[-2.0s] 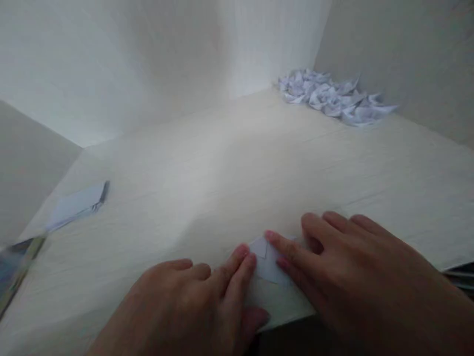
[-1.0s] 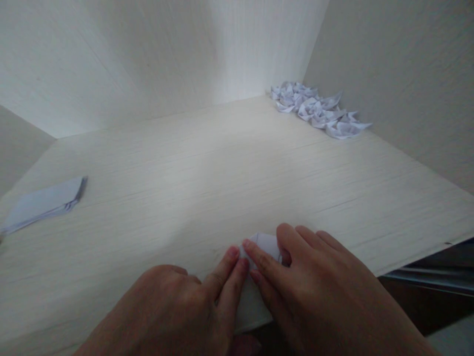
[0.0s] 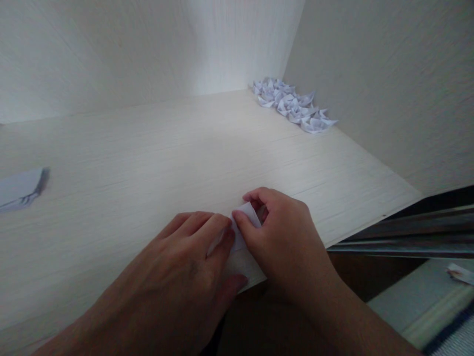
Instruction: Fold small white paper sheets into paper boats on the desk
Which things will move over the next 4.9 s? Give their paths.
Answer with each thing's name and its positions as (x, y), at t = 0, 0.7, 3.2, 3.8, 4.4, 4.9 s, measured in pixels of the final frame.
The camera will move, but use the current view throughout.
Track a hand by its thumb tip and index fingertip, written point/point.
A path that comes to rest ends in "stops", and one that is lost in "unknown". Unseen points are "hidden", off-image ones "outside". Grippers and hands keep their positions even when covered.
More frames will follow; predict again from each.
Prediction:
small folded white paper: (238, 225) (239, 234) (237, 232) (238, 235) (240, 236) (242, 236)
left hand: (227, 262)/(245, 246) (233, 265)/(238, 256) (242, 268)/(243, 239) (247, 291)/(244, 240) (242, 282)/(244, 236) (236, 260)/(246, 233)
right hand: (241, 209)/(241, 204) (253, 218)/(241, 222) (253, 246)/(236, 232) (243, 256)/(232, 228) (260, 263)/(246, 238) (273, 267)/(256, 251)

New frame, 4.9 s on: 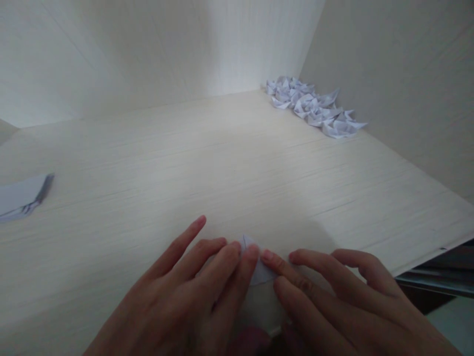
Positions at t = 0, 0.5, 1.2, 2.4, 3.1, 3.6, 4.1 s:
small folded white paper: (250, 263) (248, 263) (248, 251) (280, 229) (272, 228) (281, 232) (283, 244)
left hand: (242, 298)/(255, 262) (245, 303)/(254, 267) (245, 255)/(242, 234) (299, 259)/(278, 233) (287, 252)/(267, 228) (288, 256)/(267, 226) (303, 264)/(277, 246)
right hand: (289, 313)/(266, 283) (295, 308)/(275, 289) (282, 285)/(270, 267) (296, 234)/(284, 217) (282, 242)/(271, 234) (288, 264)/(268, 254) (285, 247)/(317, 245)

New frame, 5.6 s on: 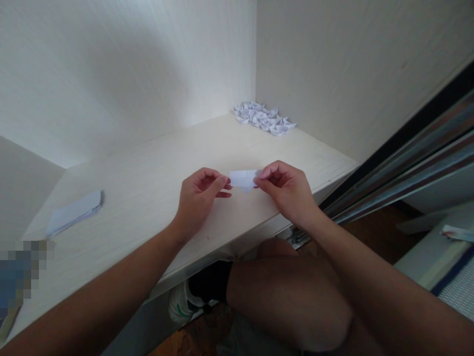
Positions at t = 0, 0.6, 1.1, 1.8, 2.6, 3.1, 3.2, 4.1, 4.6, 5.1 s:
small folded white paper: (244, 180) (241, 184) (239, 189) (240, 189) (239, 189) (239, 190) (239, 190) (237, 194) (267, 180) (246, 190)
left hand: (229, 176)/(225, 181) (242, 191)/(240, 183) (244, 194)/(242, 185) (246, 190)/(241, 187) (247, 190)/(242, 188) (245, 191)/(241, 188) (246, 190)/(241, 189) (245, 192)/(243, 197) (222, 170)/(220, 173) (247, 197)/(247, 184)
right hand: (253, 180)/(261, 180) (245, 188)/(245, 182) (246, 190)/(241, 186) (243, 189)/(244, 192) (243, 189)/(245, 193) (242, 189)/(244, 194) (243, 189)/(244, 196) (245, 192)/(246, 205) (271, 177)/(276, 189) (250, 186)/(257, 195)

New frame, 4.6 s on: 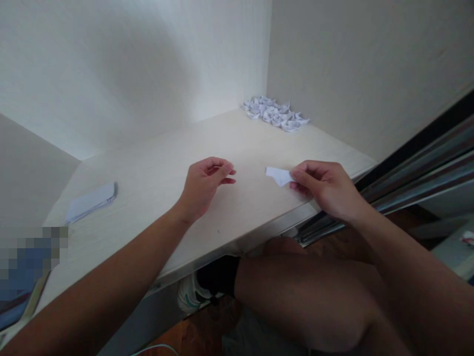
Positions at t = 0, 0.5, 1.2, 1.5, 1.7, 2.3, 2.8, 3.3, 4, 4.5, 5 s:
small folded white paper: (280, 176) (260, 185) (259, 187) (258, 187) (257, 184) (254, 179) (254, 178) (252, 180) (251, 177) (246, 181) (247, 185)
left hand: (234, 165)/(232, 167) (260, 192)/(260, 178) (268, 191)/(259, 189) (265, 189)/(256, 190) (261, 184)/(251, 185) (255, 183)/(248, 181) (255, 184)/(248, 181) (257, 183)/(255, 191) (254, 181)/(254, 184) (256, 181)/(237, 174) (249, 178)/(240, 174)
right hand: (284, 172)/(289, 185) (264, 181)/(270, 190) (255, 179)/(259, 200) (250, 184)/(252, 194) (269, 167)/(260, 183) (255, 182)/(253, 185) (254, 183)/(254, 184) (252, 186)/(251, 186) (255, 187)/(249, 179) (253, 190)/(251, 187) (251, 190)/(249, 189)

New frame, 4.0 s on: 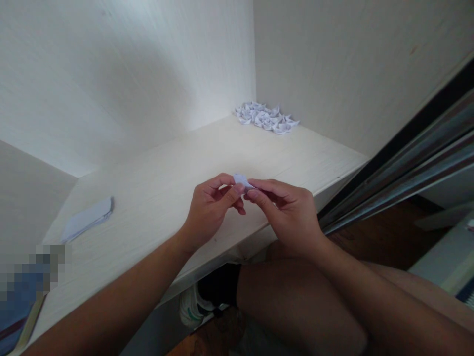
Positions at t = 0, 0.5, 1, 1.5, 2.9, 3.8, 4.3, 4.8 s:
small folded white paper: (243, 183) (238, 187) (240, 191) (244, 189) (248, 194) (248, 194) (248, 196) (252, 194)
left hand: (245, 186)/(246, 190) (248, 186)/(229, 181) (241, 185)/(232, 181) (247, 192)/(235, 192) (251, 204)/(247, 198) (248, 204)/(248, 195) (249, 198)/(253, 194) (246, 188)/(246, 188)
right hand: (248, 192)/(241, 185) (245, 196)/(243, 193) (244, 196)/(242, 195) (248, 190)/(247, 189) (248, 192)/(247, 189) (257, 200)/(248, 203) (259, 206)/(249, 206) (259, 204)/(253, 199)

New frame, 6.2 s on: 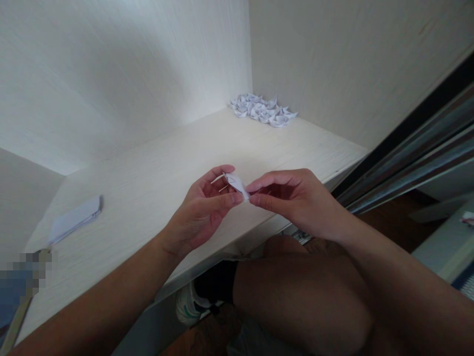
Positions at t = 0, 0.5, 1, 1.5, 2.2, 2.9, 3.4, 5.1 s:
small folded white paper: (237, 185) (237, 185) (234, 185) (231, 184) (232, 184) (233, 187) (245, 200) (247, 210)
left hand: (242, 195)/(233, 171) (242, 194)/(233, 171) (243, 195)/(232, 172) (243, 196)/(233, 172) (245, 199)/(234, 174) (245, 197)/(241, 174) (254, 210)/(260, 181) (252, 221)/(270, 200)
right hand: (245, 201)/(244, 196) (245, 199)/(241, 194) (246, 192)/(245, 192) (249, 195)/(240, 196) (248, 195)/(243, 195) (251, 196)/(239, 195) (248, 203)/(234, 197) (253, 215)/(243, 202)

